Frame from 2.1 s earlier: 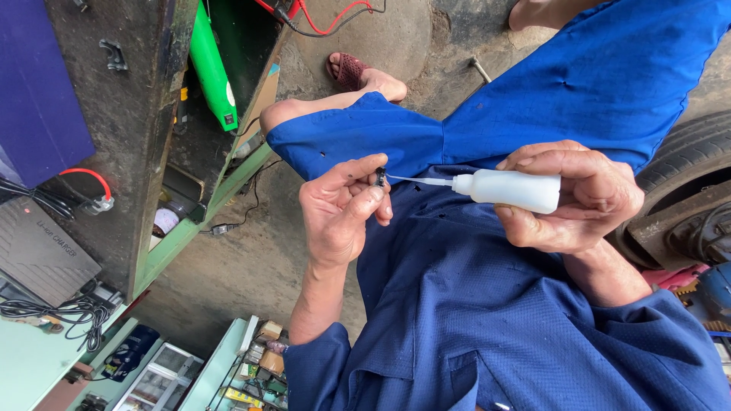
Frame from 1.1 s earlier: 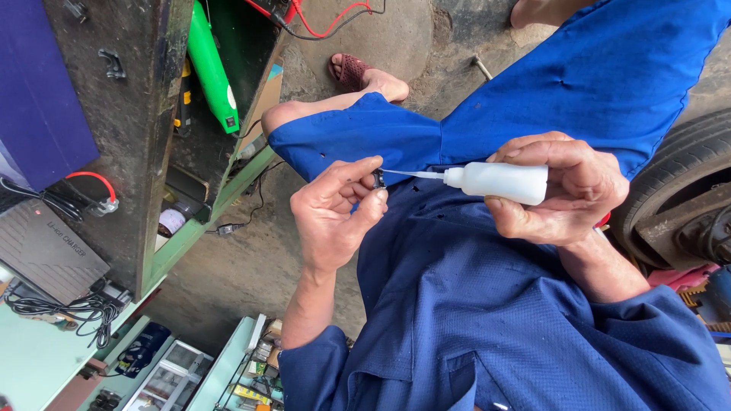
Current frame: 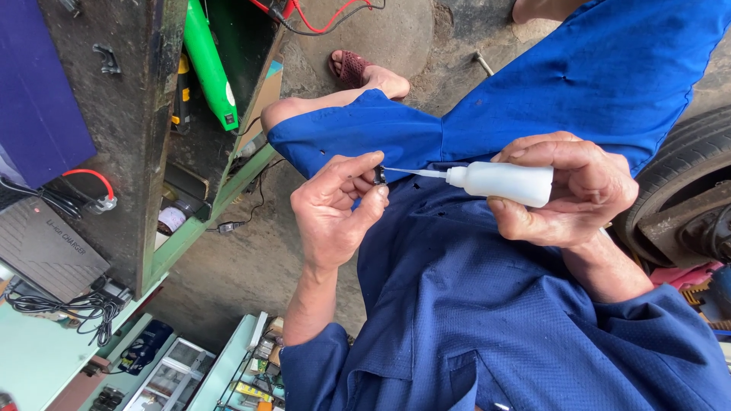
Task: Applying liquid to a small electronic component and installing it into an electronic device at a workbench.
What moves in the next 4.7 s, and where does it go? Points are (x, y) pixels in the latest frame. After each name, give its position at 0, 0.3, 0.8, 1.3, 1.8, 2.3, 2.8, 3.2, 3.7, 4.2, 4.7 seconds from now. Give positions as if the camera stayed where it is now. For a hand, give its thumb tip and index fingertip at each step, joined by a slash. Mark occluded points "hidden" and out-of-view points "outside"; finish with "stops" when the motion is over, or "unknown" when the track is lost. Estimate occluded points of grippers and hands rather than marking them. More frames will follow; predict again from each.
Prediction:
left hand: (385, 188)/(378, 158) (386, 188)/(379, 158) (386, 187)/(379, 158) (386, 186)/(380, 158) (386, 186)/(381, 157) (388, 186)/(380, 157) (372, 176)/(364, 159) (378, 182)/(365, 159) stops

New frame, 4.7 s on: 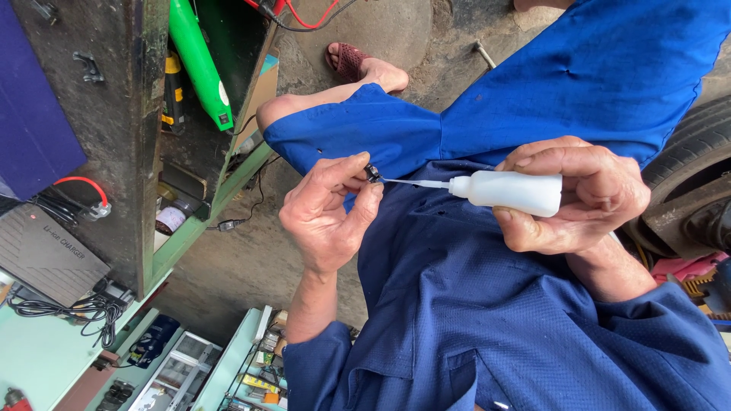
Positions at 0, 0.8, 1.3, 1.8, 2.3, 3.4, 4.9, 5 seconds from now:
white plastic glue bottle with thin nozzle: (509, 191) (456, 112) outside outside hidden hidden hidden hidden
small black switch component with metal contacts: (372, 172) (326, 181) (249, 191) (165, 196) (152, 166) (71, 119) (114, 140) (169, 149)
small black plastic housing cap: (88, 66) (88, 66) (88, 66) (88, 66) (174, 115) (132, 94) (158, 130) (208, 142)
left hand: (376, 181)/(364, 160) (332, 196)/(321, 166) (260, 198)/(240, 182) (176, 200)/(150, 188) (165, 173)/(135, 156) (85, 119)/(39, 102) (122, 143)/(92, 138) (178, 152)/(149, 144)
right hand: (496, 199)/(527, 162) (449, 144)/(506, 83) outside (81, 100)/(33, 66) (169, 132)/(142, 122) (122, 118)/(88, 91) (148, 143)/(113, 124) (203, 153)/(178, 131)

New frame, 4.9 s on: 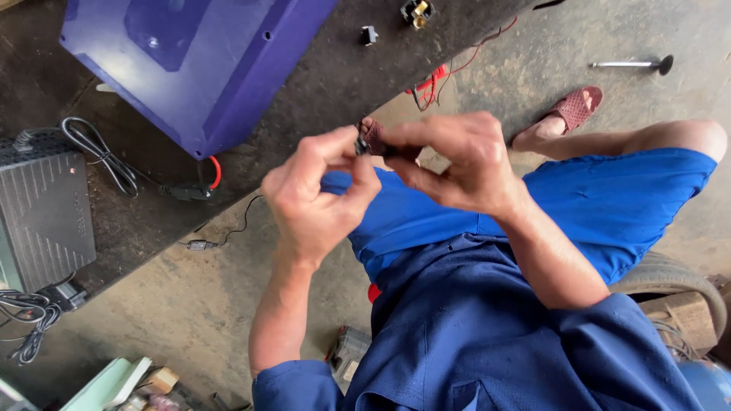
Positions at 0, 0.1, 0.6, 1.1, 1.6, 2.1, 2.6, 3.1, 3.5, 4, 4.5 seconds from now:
small black switch component with metal contacts: (361, 145) (383, 166) (446, 207) (488, 237) (486, 248) (484, 258) (482, 260) (475, 260) (481, 263) (484, 262) (472, 252)
small black plastic housing cap: (388, 150) (404, 171) (464, 204) (472, 237) (478, 243) (488, 244) (499, 245) (503, 249) (488, 264) (490, 263) (487, 253)
left hand: (356, 148)/(354, 138) (381, 170)/(378, 158) (454, 214)/(444, 201) (483, 233)/(488, 235) (504, 249)/(502, 251) (483, 265)/(479, 249) (479, 269)/(473, 248) (480, 268)/(460, 252) (483, 271)/(466, 262) (488, 271)/(470, 264) (475, 259)/(458, 253)
right hand: (385, 157)/(383, 135) (406, 179)/(409, 156) (466, 207)/(471, 198) (482, 244)/(467, 235) (482, 253)/(470, 243) (489, 262)/(491, 248) (488, 272)/(494, 241) (509, 262)/(500, 235) (498, 270)/(494, 246) (504, 272)/(497, 244) (498, 258)/(504, 243)

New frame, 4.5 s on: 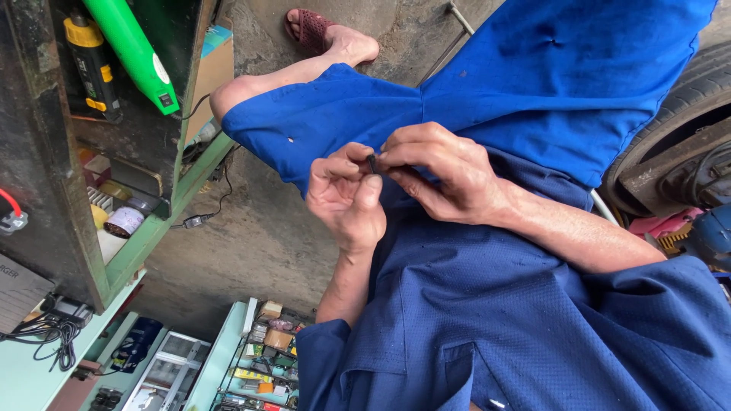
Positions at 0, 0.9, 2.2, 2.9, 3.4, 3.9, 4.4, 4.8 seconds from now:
small black switch component with metal contacts: (371, 166) (368, 102) (373, 181) (382, 194) (389, 192) stops
small black plastic housing cap: (378, 164) (382, 166) (396, 188) stops
left hand: (376, 173)/(353, 174) (363, 116)/(350, 95) (374, 193)/(330, 172) (389, 203)/(349, 197) (394, 202)/(358, 203) (392, 201)/(357, 204) (394, 201)/(358, 203) (396, 200)/(363, 206)
right hand: (387, 170)/(379, 149) (395, 181)/(365, 168) (394, 202)/(398, 171) (394, 199)/(391, 179) stops

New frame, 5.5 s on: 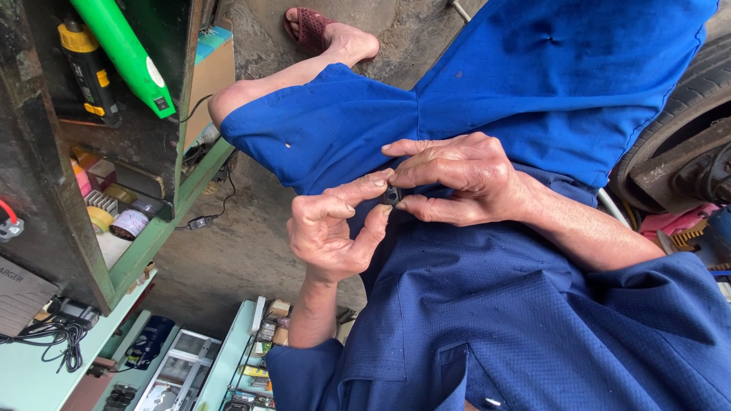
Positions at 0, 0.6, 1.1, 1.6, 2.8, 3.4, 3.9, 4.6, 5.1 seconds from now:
small black switch component with metal contacts: (388, 195) (384, 199) (365, 185) (368, 178) (368, 206) (364, 195) (361, 185) (365, 184) (367, 185)
small black plastic housing cap: (394, 195) (390, 199) (372, 185) (372, 179) (371, 205) (368, 195) (366, 187) (371, 184) (373, 185)
left hand: (388, 203)/(355, 213) (385, 209)/(350, 217) (362, 196)/(327, 183) (360, 184)/(360, 164) (353, 210)/(354, 191) (358, 218)/(345, 198) (357, 188)/(358, 182) (366, 189)/(363, 191) (371, 195)/(349, 184)
right hand: (393, 201)/(391, 188) (390, 206)/(383, 189) (393, 183)/(390, 164) (368, 171)/(370, 162) (373, 200)/(370, 195) (372, 215)/(364, 208) (365, 196)/(360, 176) (377, 192)/(367, 172) (381, 187)/(372, 169)

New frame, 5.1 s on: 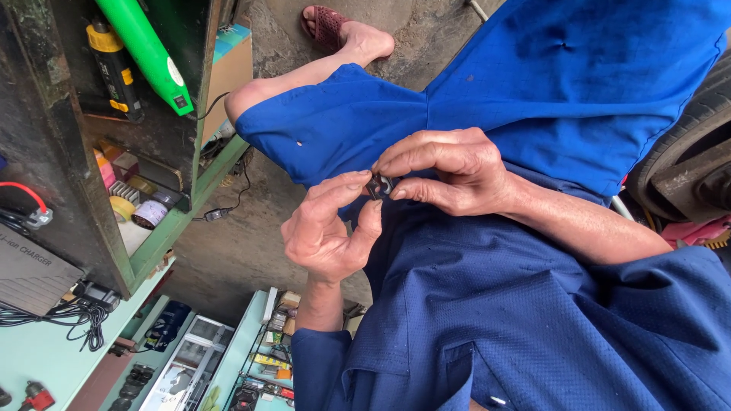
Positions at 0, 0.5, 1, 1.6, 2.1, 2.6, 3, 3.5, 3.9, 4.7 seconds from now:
small black switch component with metal contacts: (377, 187) (381, 192) (382, 192) (384, 194) (390, 194) (391, 195) (392, 199) (391, 197) (382, 190) (354, 176)
small black plastic housing cap: (383, 187) (386, 191) (385, 190) (388, 194) (393, 194) (395, 193) (396, 199) (395, 196) (388, 189) (356, 175)
left hand: (380, 197)/(359, 185) (384, 201)/(357, 188) (384, 199)/(361, 194) (385, 200)/(367, 198) (389, 202)/(373, 199) (391, 203)/(375, 199) (393, 204)/(378, 205) (390, 200)/(377, 204) (387, 203)/(362, 191) (348, 183)/(353, 172)
right hand: (390, 190)/(382, 172) (389, 198)/(383, 181) (391, 196)/(386, 179) (392, 199)/(387, 187) (397, 200)/(394, 187) (399, 200)/(397, 181) (399, 205)/(397, 190) (399, 202)/(396, 189) (400, 207)/(385, 175) (365, 189)/(367, 142)

